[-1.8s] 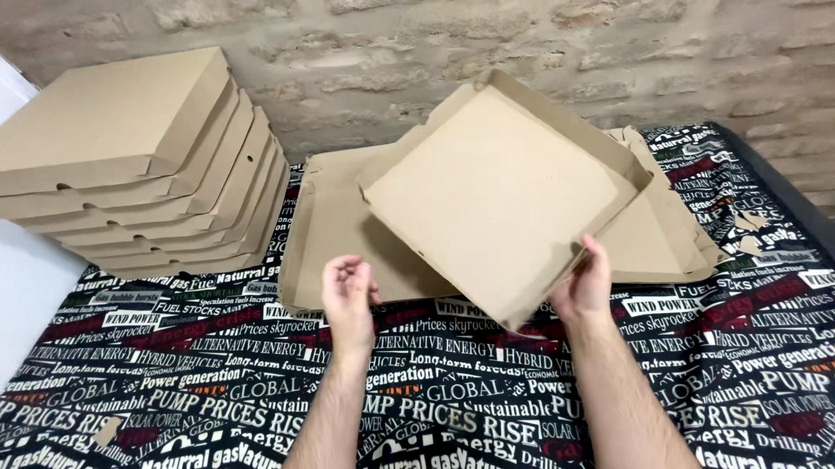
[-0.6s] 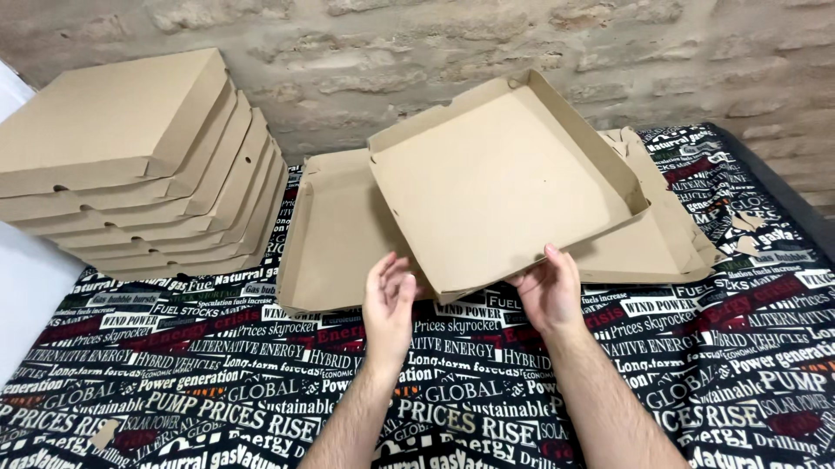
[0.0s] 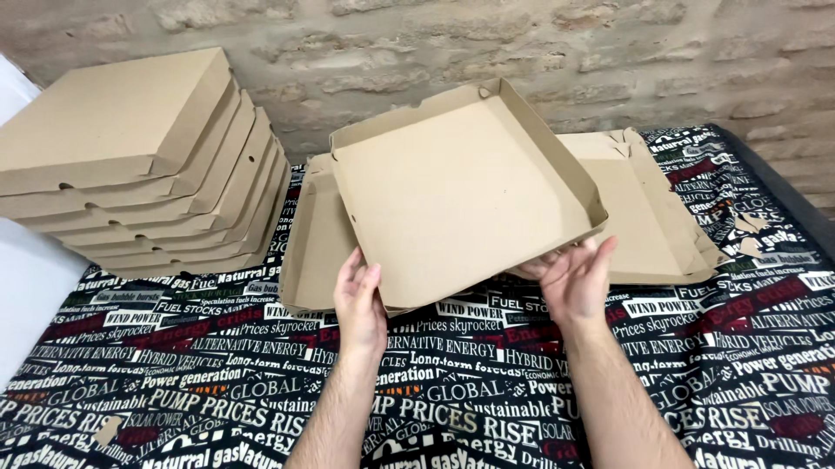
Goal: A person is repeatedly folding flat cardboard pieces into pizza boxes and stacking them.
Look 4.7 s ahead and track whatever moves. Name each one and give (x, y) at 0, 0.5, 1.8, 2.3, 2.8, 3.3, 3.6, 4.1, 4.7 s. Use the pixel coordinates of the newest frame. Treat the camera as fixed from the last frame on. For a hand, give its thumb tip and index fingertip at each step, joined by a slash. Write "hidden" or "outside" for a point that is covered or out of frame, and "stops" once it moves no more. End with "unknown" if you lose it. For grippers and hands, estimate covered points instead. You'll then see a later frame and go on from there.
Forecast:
cardboard pizza box lid: (466, 195) (470, 209) (617, 147) (536, 111) (423, 128) (368, 191) (359, 183) (372, 227) (385, 235)
cardboard pizza box base: (326, 245) (326, 245) (346, 247) (336, 251) (330, 259) (321, 276) (314, 278) (288, 327) hidden
left hand: (375, 269)/(358, 249) (363, 268)/(350, 248) (316, 316)/(291, 303) (325, 322)/(307, 314) (328, 324)/(309, 317) (328, 324)/(310, 318) (330, 325)/(312, 319) (322, 322)/(287, 297) (321, 325)/(306, 292)
right hand: (615, 241)/(568, 219) (605, 230)/(581, 237) (626, 219)/(641, 202) (542, 156)/(556, 129) (457, 163)/(460, 127) (370, 202)/(378, 179) (369, 197)/(376, 175) (382, 283)/(373, 256) (399, 313)/(389, 280)

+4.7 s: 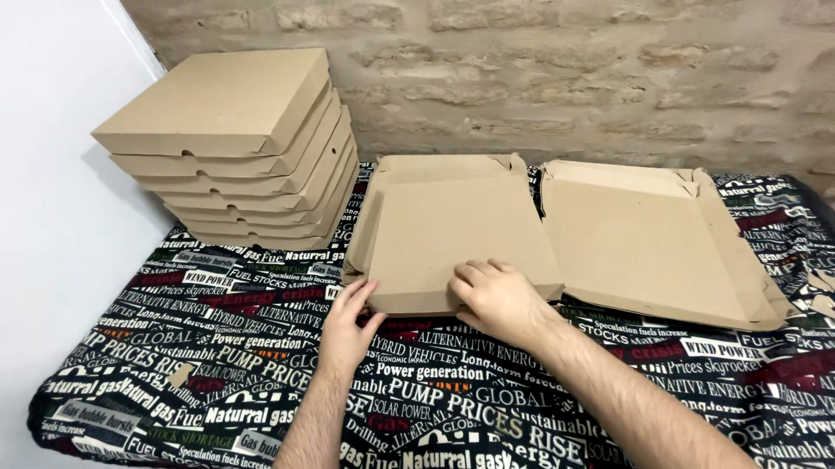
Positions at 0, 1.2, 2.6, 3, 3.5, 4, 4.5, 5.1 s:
cardboard pizza box lid: (457, 237) (458, 240) (452, 248) (454, 235) (283, 93) (187, 89) (200, 72) (212, 75)
left hand: (382, 314)/(374, 280) (380, 315)/(370, 278) (375, 292)/(352, 288) (424, 292)/(400, 287) (239, 164)/(199, 192) (125, 123)/(90, 161) (168, 117)/(132, 127) (480, 291)/(473, 271)
right hand: (461, 313)/(456, 281) (544, 307)/(550, 301) (532, 301)/(539, 319) (542, 302)/(541, 320) (529, 315)/(531, 331) (514, 324)/(518, 334) (508, 332)/(512, 341) (502, 346)/(511, 356)

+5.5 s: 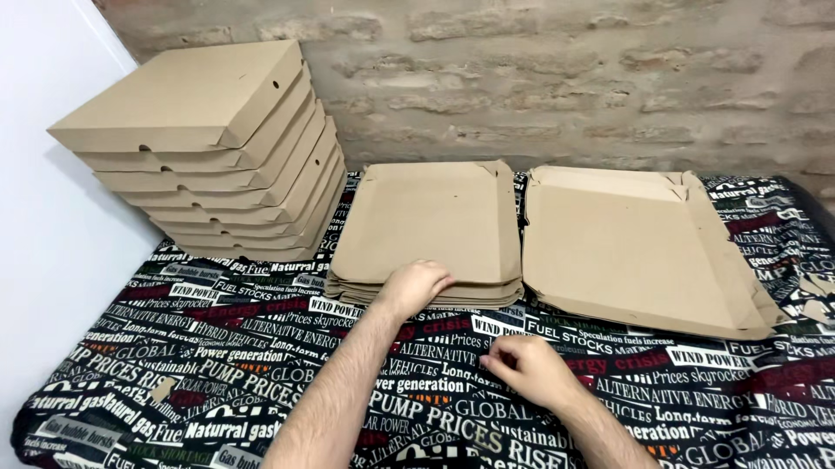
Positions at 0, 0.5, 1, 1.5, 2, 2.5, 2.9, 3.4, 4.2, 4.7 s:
cardboard pizza box base: (431, 224) (444, 238) (498, 266) (545, 251) (558, 247) (569, 236) (566, 250) (517, 283) (561, 253) (571, 249)
left hand: (456, 283)/(445, 288) (434, 293)/(440, 292) (464, 325)/(469, 320) (513, 338)/(497, 318) (501, 326)/(500, 321) (516, 326)/(510, 303) (487, 315)/(481, 309) (411, 302)/(408, 296) (501, 341)/(486, 327) (497, 335)/(487, 323)
right hand: (481, 361)/(494, 370) (546, 308)/(536, 331) (587, 293)/(569, 299) (593, 295)/(592, 303) (591, 295)/(592, 306) (591, 295)/(593, 295) (618, 289)/(593, 278) (634, 285)/(601, 291) (599, 300)/(599, 297) (598, 302)/(600, 294)

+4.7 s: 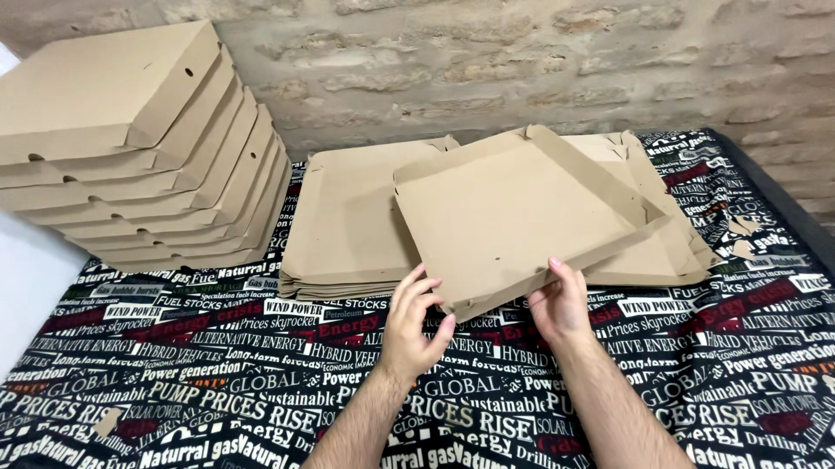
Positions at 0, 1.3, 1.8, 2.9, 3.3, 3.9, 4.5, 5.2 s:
cardboard pizza box base: (522, 219) (471, 254) (526, 210) (505, 222) (483, 243) (517, 225) (518, 225) (514, 217)
left hand: (454, 314)/(443, 303) (356, 288)/(359, 276) (461, 315)/(448, 300) (418, 296)/(412, 288) (370, 287)/(363, 271) (468, 323)/(462, 323) (469, 320)/(462, 317) (471, 321)/(465, 312)
right hand: (553, 267)/(554, 259) (568, 245)/(550, 258) (544, 256)/(558, 251) (626, 250)/(557, 229) (574, 247)/(555, 254) (557, 257)/(561, 252) (558, 259)/(563, 253) (542, 260)/(547, 252)

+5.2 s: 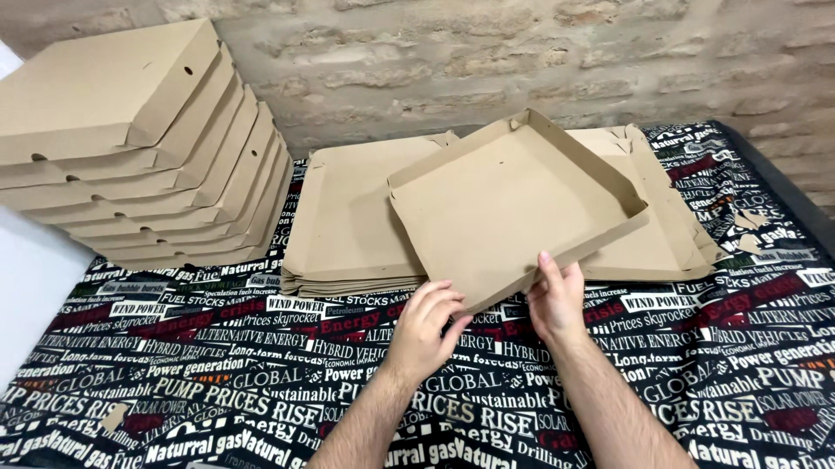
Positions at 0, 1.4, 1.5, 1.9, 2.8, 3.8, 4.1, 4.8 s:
cardboard pizza box base: (515, 211) (384, 230) stops
cardboard pizza box lid: (652, 241) (652, 241) (584, 200) (577, 203) (585, 210) (599, 208) (600, 210) (596, 172)
left hand: (473, 316)/(466, 307) (392, 287)/(395, 268) (407, 285)/(411, 267) (524, 286)/(524, 289) (537, 271)/(534, 277) (521, 238)/(526, 231) (524, 241)/(528, 236) (505, 241)/(493, 227)
right hand: (544, 255)/(550, 247) (557, 273)/(561, 266) (562, 269)/(563, 265) (559, 266)/(558, 264) (565, 270)/(563, 269) (598, 240)/(602, 243) (591, 240)/(596, 243) (546, 260)/(554, 267)

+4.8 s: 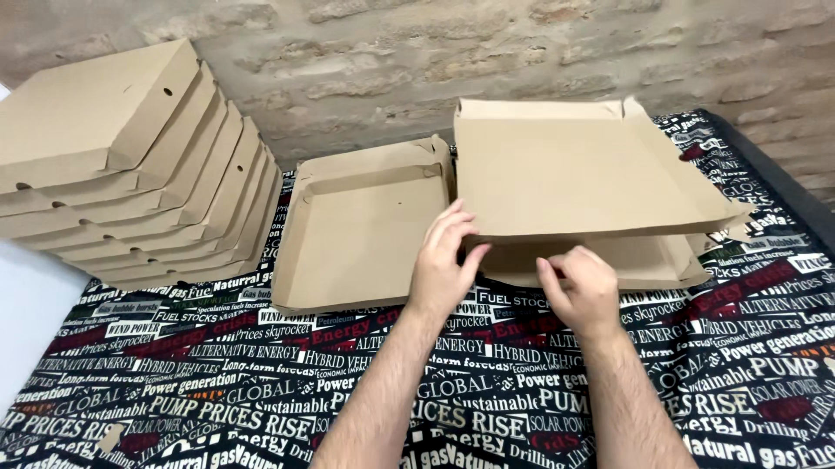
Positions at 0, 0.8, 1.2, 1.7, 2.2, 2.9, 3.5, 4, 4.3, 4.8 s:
cardboard pizza box lid: (574, 172) (493, 235) (542, 189) (535, 202) (535, 196) (531, 195) (505, 228) (518, 209) (537, 205) (536, 214)
left hand: (491, 244)/(478, 231) (358, 281)/(355, 270) (459, 306)/(446, 267) (461, 301)/(459, 296) (458, 293)/(455, 290) (466, 298)/(455, 278) (377, 284)/(375, 281) (421, 281)/(409, 255) (471, 304)/(464, 296) (465, 302)/(459, 300)
right hand: (535, 261)/(543, 267) (596, 241)/(593, 246) (576, 246)/(582, 240) (569, 245)/(570, 238) (559, 249)/(563, 241) (555, 251)/(557, 243) (635, 227)/(594, 220) (588, 235)/(572, 221) (574, 248)/(575, 236) (585, 238)/(576, 231)

